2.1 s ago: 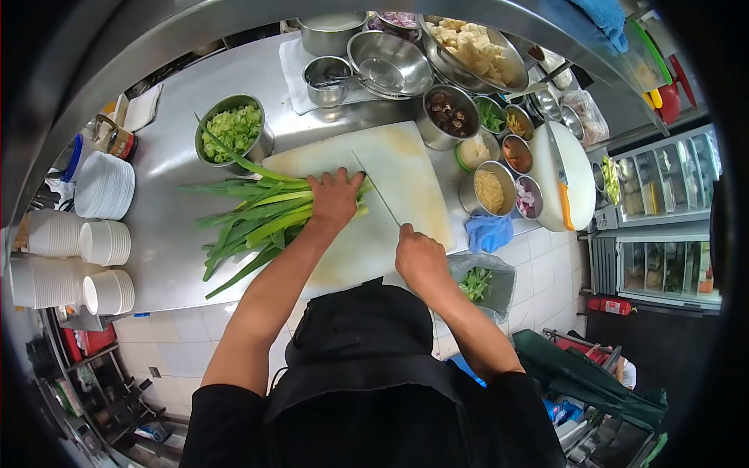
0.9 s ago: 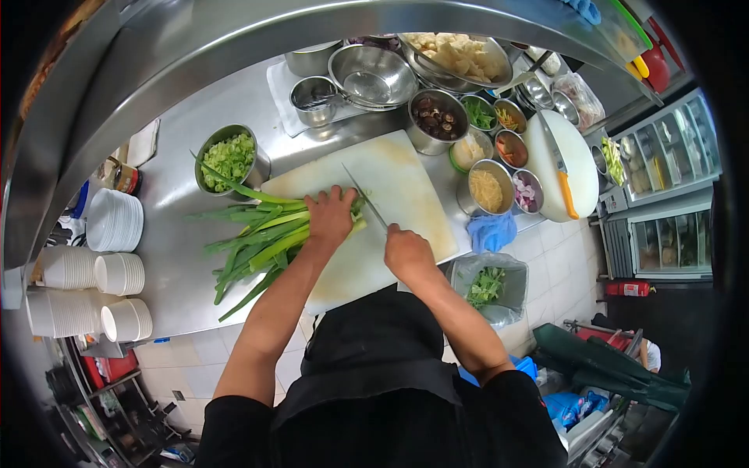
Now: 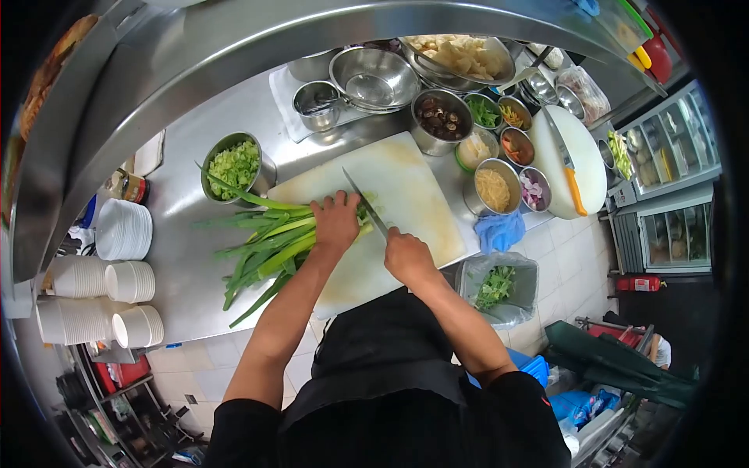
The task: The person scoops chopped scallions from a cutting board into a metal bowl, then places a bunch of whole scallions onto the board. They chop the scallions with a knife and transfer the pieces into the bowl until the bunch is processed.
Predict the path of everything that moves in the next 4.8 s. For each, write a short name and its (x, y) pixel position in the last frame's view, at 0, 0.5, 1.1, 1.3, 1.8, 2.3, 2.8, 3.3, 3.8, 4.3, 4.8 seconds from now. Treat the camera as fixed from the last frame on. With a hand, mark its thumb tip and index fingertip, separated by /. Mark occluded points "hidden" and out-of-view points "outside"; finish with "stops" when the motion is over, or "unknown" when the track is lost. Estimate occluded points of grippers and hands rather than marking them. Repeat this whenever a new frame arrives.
large steel kitchen knife: (371, 212) (377, 223) (374, 220) (365, 211) (371, 223) (361, 211) (360, 211) (365, 225) (357, 212) (351, 209) (377, 195)
left hand: (347, 207)/(352, 195) (348, 211)/(351, 198) (349, 211)/(351, 200) (349, 209)/(350, 197) (348, 212)/(350, 200) (345, 211)/(349, 202) (344, 212)/(348, 200) (338, 216)/(346, 207) (340, 217)/(344, 205) (338, 214)/(341, 203) (338, 211)/(336, 179)
right hand: (394, 242)/(397, 238) (403, 257)/(404, 252) (400, 255)/(401, 249) (389, 246)/(390, 240) (394, 257)/(396, 250) (380, 244)/(382, 238) (380, 242)/(383, 240) (388, 265)/(391, 260) (376, 247)/(377, 241) (372, 241)/(375, 237) (398, 231)/(402, 227)

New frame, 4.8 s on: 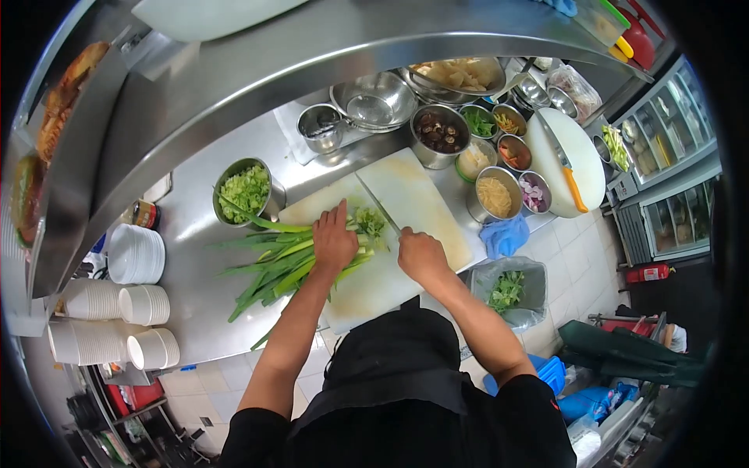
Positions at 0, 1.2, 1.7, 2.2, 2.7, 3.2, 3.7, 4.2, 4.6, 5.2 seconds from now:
large steel kitchen knife: (384, 211) (412, 211) (412, 211) (412, 211) (412, 211) (412, 211) (412, 211) (412, 211) (403, 208) (368, 236)
bunch of whole scallions: (294, 254) (295, 257) (302, 256) (303, 254) (317, 246) (312, 250) (285, 252) (290, 260) (293, 267) (291, 267)
left hand: (348, 228)/(344, 198) (252, 249)/(255, 245) (269, 245)/(266, 241) (290, 241)/(284, 236) (333, 211)/(330, 207) (333, 204)/(330, 200) (340, 216)/(335, 213) (339, 222)/(335, 210) (345, 230)/(340, 219) (344, 233)/(344, 219)
right hand: (406, 243)/(410, 239) (403, 267)/(405, 252) (379, 271)/(380, 259) (386, 277)/(387, 268) (372, 192)/(365, 185) (378, 211)/(372, 207) (333, 250)/(330, 254) (384, 261)/(384, 256) (418, 246)/(424, 236) (390, 264)/(397, 262)

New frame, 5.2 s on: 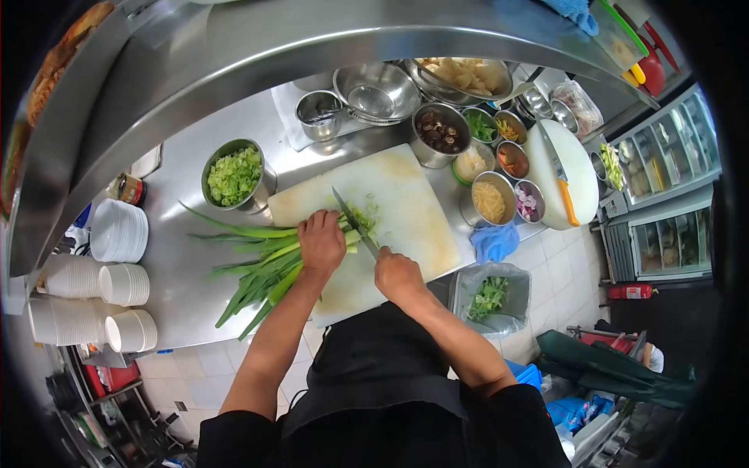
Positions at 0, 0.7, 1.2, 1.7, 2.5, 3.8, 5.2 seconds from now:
large steel kitchen knife: (359, 229) (359, 226) (361, 236) (354, 234) (350, 229) (344, 221) (352, 238)
right hand: (380, 260)/(386, 259) (385, 262)/(387, 256) (385, 271)/(387, 263) (375, 265)/(378, 260) (371, 264)/(373, 259) (364, 252)/(365, 247) (380, 276)/(384, 268)

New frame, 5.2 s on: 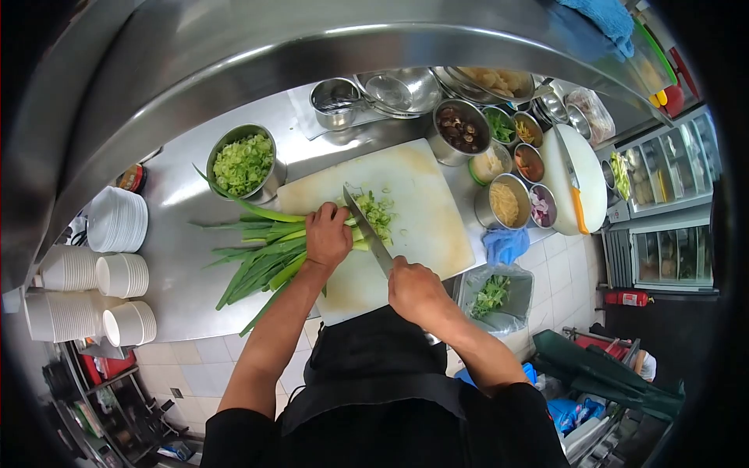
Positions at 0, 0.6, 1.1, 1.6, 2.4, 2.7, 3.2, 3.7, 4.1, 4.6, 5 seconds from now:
large steel kitchen knife: (370, 236) (358, 216) (353, 217) (351, 217) (361, 237) (353, 219) (354, 224) stops
right hand: (399, 278)/(403, 270) (382, 250)/(385, 244) (374, 249)/(378, 242) (373, 252)/(375, 246) (383, 270)/(389, 267) (376, 248)/(381, 244) (378, 255)/(380, 248) (377, 260)/(380, 253) (372, 255)/(375, 249) (383, 267)/(385, 260) (374, 260)/(379, 252)

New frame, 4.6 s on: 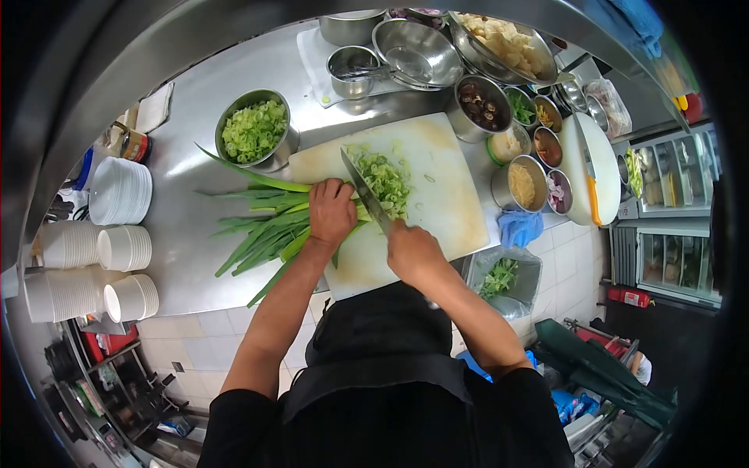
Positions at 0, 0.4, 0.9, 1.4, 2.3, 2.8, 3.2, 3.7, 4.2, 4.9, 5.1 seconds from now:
large steel kitchen knife: (371, 201) (366, 198) (369, 203) (376, 194) (412, 177) (412, 177) (412, 177) (412, 177) (413, 170) (386, 222) (368, 198)
bunch of whole scallions: (281, 218) (282, 218) (281, 219) (282, 218) (286, 222) (280, 215) (282, 222) (299, 218) (297, 223) (292, 226) (290, 226)
left hand: (350, 199)/(351, 189) (347, 197)/(350, 189) (344, 196)/(348, 189) (341, 196)/(347, 190) (344, 194)/(348, 187) (342, 181)/(340, 177) (342, 191)/(335, 175) (345, 190)/(338, 174) (352, 194)/(349, 175) (353, 200)/(356, 189) (351, 200)/(355, 188)
right hand: (399, 241)/(401, 233) (391, 233)/(395, 225) (396, 245)/(399, 237) (393, 209)/(397, 208) (357, 232)/(364, 239) (347, 208)/(341, 228) (353, 210)/(346, 228) (350, 222)/(347, 230) (434, 207)/(438, 184) (418, 266)/(420, 258) (393, 242)/(395, 235)

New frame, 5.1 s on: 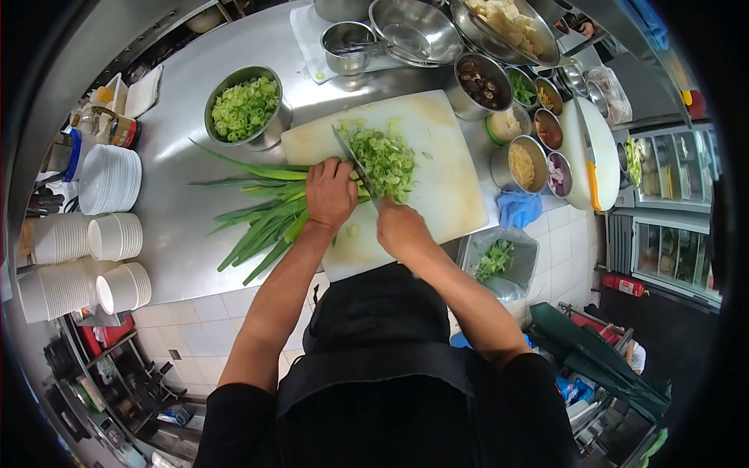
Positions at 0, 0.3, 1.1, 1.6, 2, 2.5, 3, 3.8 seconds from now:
large steel kitchen knife: (364, 175) (373, 186) (357, 170) (359, 174) (355, 172) (352, 172) (368, 200) (348, 170)
right hand: (391, 220)/(392, 213) (408, 232)/(409, 225) (384, 212)/(386, 205) (392, 212)/(393, 208) (382, 214)/(383, 207) (375, 211)/(377, 206) (400, 243)/(400, 235) (370, 205)/(375, 203)

